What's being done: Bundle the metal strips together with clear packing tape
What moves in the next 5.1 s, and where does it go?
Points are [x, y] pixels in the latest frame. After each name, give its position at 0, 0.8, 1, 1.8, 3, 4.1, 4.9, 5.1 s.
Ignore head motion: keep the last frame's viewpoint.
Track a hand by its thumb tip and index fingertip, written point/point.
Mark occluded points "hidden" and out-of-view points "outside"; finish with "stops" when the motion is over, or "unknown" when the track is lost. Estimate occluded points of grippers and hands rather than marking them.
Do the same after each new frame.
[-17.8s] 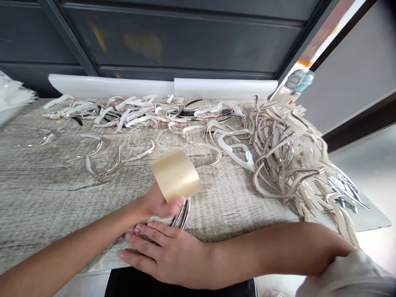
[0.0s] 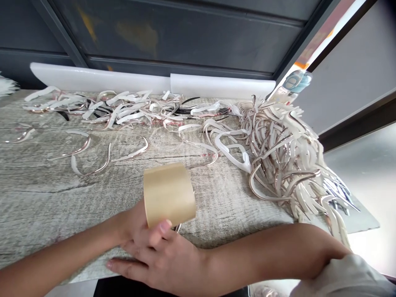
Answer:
roll of clear packing tape: hidden hidden [174, 202] [163, 177] [159, 185] [162, 185] [150, 171] [149, 170]
small bunch of curved metal strips: [178, 229] [178, 233] [179, 228] [184, 209] [204, 128] [205, 128] [180, 147] [178, 144]
right hand: [141, 269]/[110, 265] [141, 270]/[111, 265] [142, 270]/[111, 264] [133, 293]/[128, 230] [198, 132]/[207, 130] [212, 132]/[206, 130] [184, 151]/[184, 153] [186, 147]/[185, 148]

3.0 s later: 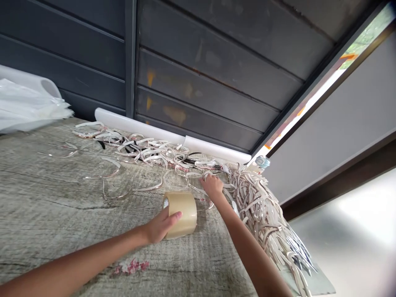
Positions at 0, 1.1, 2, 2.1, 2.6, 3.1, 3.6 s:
roll of clear packing tape: [181, 214] [181, 215] [169, 204] stops
small bunch of curved metal strips: [206, 177] [210, 178] [190, 188] [191, 186] [196, 190] [200, 188] [191, 192]
left hand: [185, 212]/[193, 212] [180, 212]/[190, 223] unknown
right hand: [202, 179]/[207, 178] [215, 183]/[209, 179] [193, 192]/[191, 194] [196, 190]/[193, 190] [203, 187]/[200, 184] [213, 185]/[205, 180] [200, 196]/[190, 185]

